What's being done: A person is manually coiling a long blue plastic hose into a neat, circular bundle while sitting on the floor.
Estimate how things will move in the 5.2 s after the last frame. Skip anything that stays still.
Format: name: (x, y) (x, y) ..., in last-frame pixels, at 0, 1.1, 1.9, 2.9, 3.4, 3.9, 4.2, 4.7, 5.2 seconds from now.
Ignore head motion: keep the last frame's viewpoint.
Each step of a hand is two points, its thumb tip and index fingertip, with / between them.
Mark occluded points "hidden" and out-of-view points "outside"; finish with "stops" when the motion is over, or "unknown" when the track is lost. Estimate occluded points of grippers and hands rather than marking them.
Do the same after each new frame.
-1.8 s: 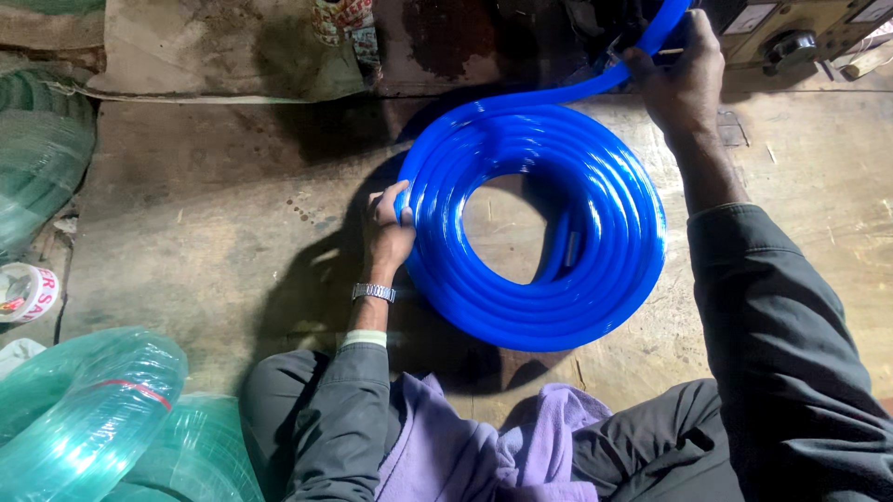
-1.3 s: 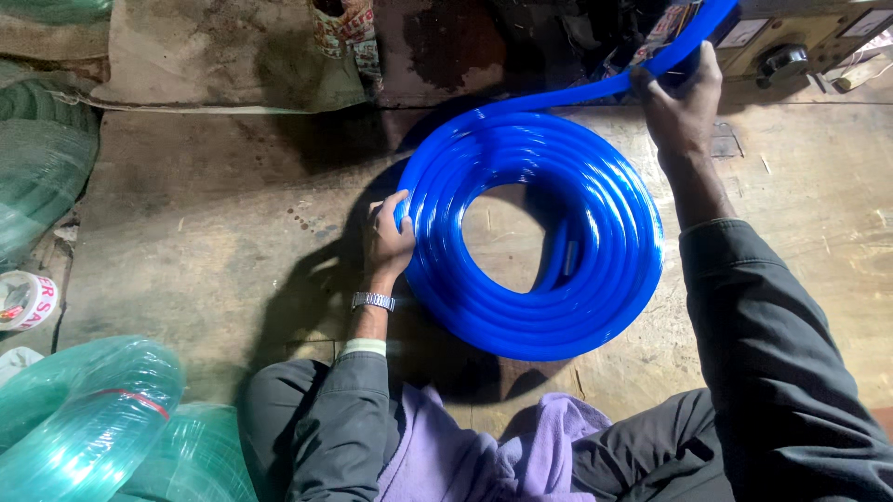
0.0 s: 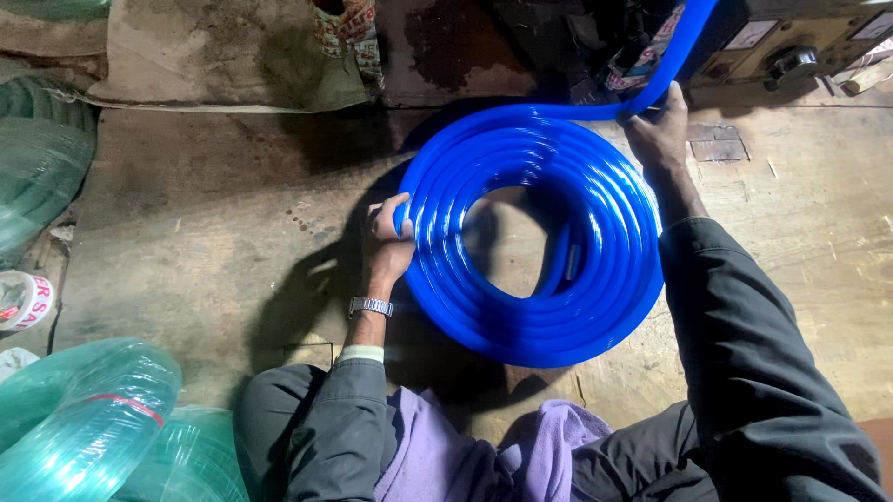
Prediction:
blue plastic hose: (527, 173) (535, 174) (537, 177) (541, 180) (548, 183) (545, 182) (556, 182) (619, 199) (594, 201)
left hand: (402, 224)/(404, 195) (400, 218)/(406, 194) (404, 219)/(408, 194) (406, 225)/(405, 199) (409, 243)/(406, 215) (478, 191)/(481, 172) (669, 87)/(658, 43) (777, 117)/(766, 63) (655, 165)/(662, 137)
right hand: (621, 113)/(637, 89) (723, 87)/(759, 69) (684, 142)/(718, 126) (668, 198)/(705, 193) (670, 220)/(703, 217) (653, 240)/(685, 238) (641, 249)/(667, 244) (641, 259)/(664, 243) (662, 251)/(690, 228)

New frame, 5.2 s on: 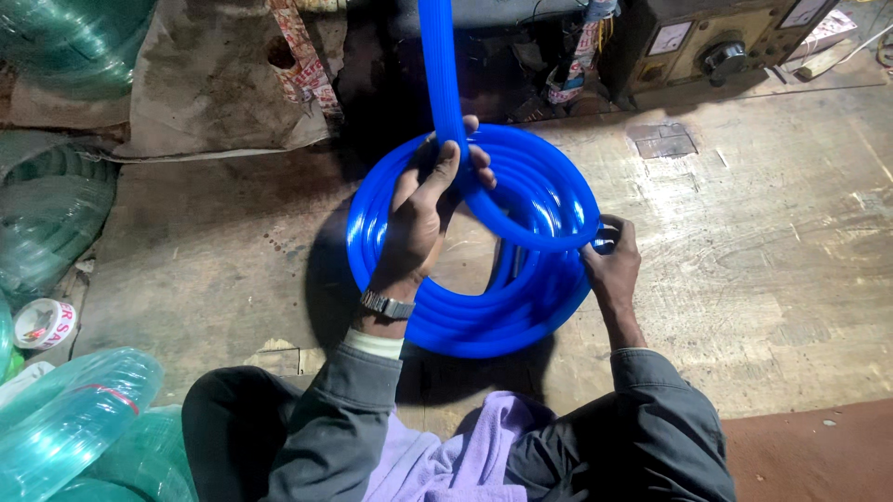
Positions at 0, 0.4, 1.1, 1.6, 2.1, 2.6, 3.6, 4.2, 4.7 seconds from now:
blue plastic hose: (477, 191) (482, 185) (480, 188) (478, 187) (473, 187) (469, 186) (461, 191) (467, 187) (457, 186)
left hand: (453, 143)/(471, 124) (446, 192)/(480, 190) (485, 240)/(484, 274) (483, 254)/(485, 291) (469, 256)/(478, 286) (456, 258)/(468, 287) (429, 233)/(444, 253) (360, 218)/(358, 222) (369, 231)/(371, 225)
right hand: (578, 238)/(600, 214) (594, 229)/(596, 223) (581, 223)/(600, 215) (580, 236)/(597, 226) (577, 245)/(595, 232) (572, 246)/(592, 225) (496, 323)/(488, 300) (500, 326)/(490, 301) (500, 333)/(498, 313)

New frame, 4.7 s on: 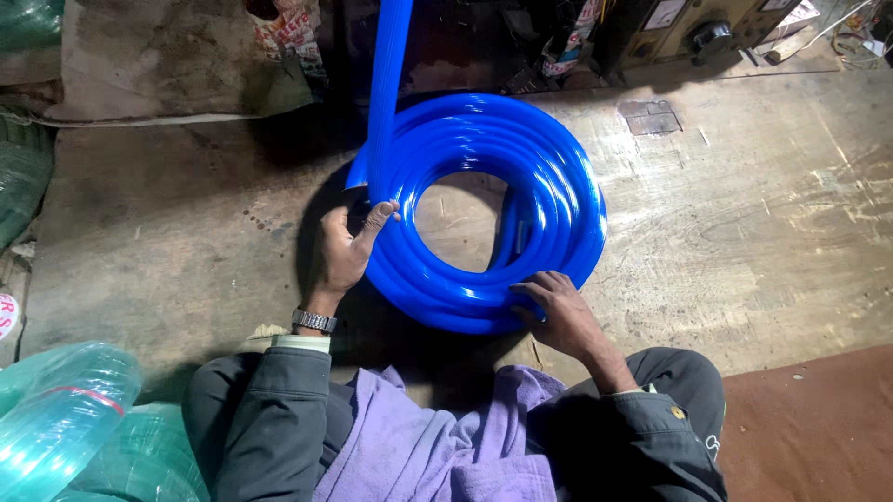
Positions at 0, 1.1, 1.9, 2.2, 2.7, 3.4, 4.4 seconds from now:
left hand: (389, 208)/(387, 202) (402, 212)/(392, 225) (391, 225)/(378, 225) (390, 225)/(376, 224) (376, 210)/(360, 195) (368, 210)/(356, 190) (370, 216)/(371, 195)
right hand: (513, 311)/(510, 292) (487, 314)/(487, 302) (455, 319)/(452, 305) (441, 314)/(438, 295) (412, 304)/(408, 283) stops

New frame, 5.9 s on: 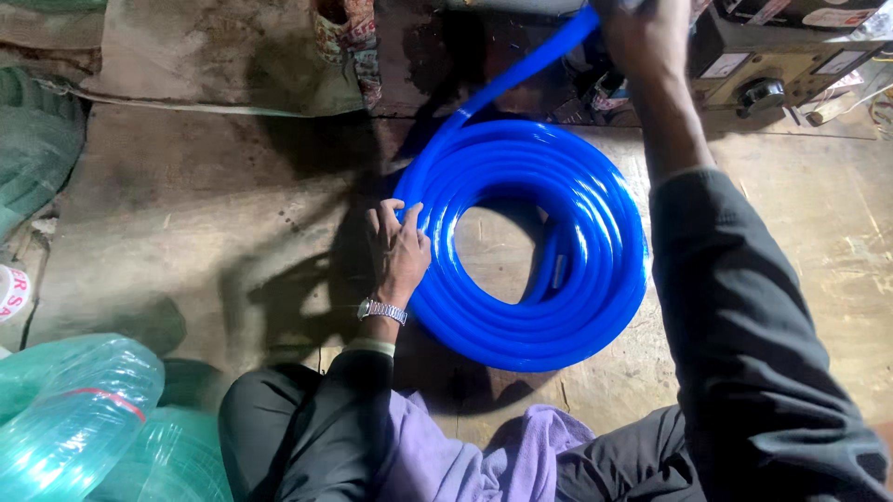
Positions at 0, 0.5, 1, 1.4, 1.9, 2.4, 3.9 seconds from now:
left hand: (413, 233)/(419, 204) (413, 238)/(414, 207) (411, 236)/(414, 206) (407, 235)/(416, 208) (405, 239)/(415, 212) (408, 240)/(415, 213) (420, 267)/(419, 248)
right hand: outside/(629, 5) (653, 60)/(671, 55) (676, 80)/(689, 72) (644, 106)/(658, 105) (629, 122)/(640, 122) (608, 135)/(628, 133) (667, 145)/(680, 131)

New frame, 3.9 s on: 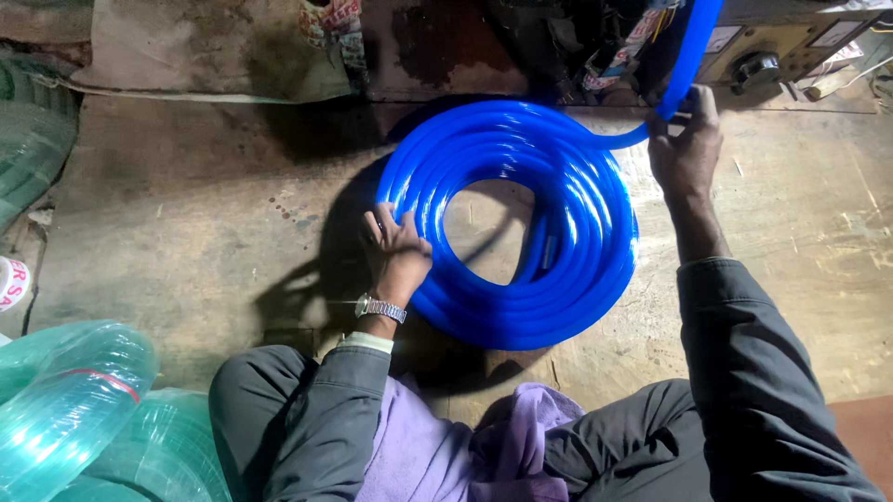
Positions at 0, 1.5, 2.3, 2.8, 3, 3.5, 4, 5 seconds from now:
blue plastic hose: (508, 167) (523, 168) (544, 176) (572, 179) (581, 181) (573, 179) (561, 172) (546, 170)
left hand: (412, 247)/(412, 228) (416, 242)/(412, 219) (606, 136)/(593, 98) (732, 34)/outside (812, 21)/outside (584, 82)/(612, 88) (597, 170)/(592, 203) (562, 205)/(553, 243)
right hand: (656, 116)/(668, 100) (638, 178)/(665, 160) (601, 236)/(619, 220) (594, 244)/(604, 230) (596, 244)/(606, 228) (637, 233)/(651, 211) (634, 216)/(630, 215) (612, 226)/(629, 222)

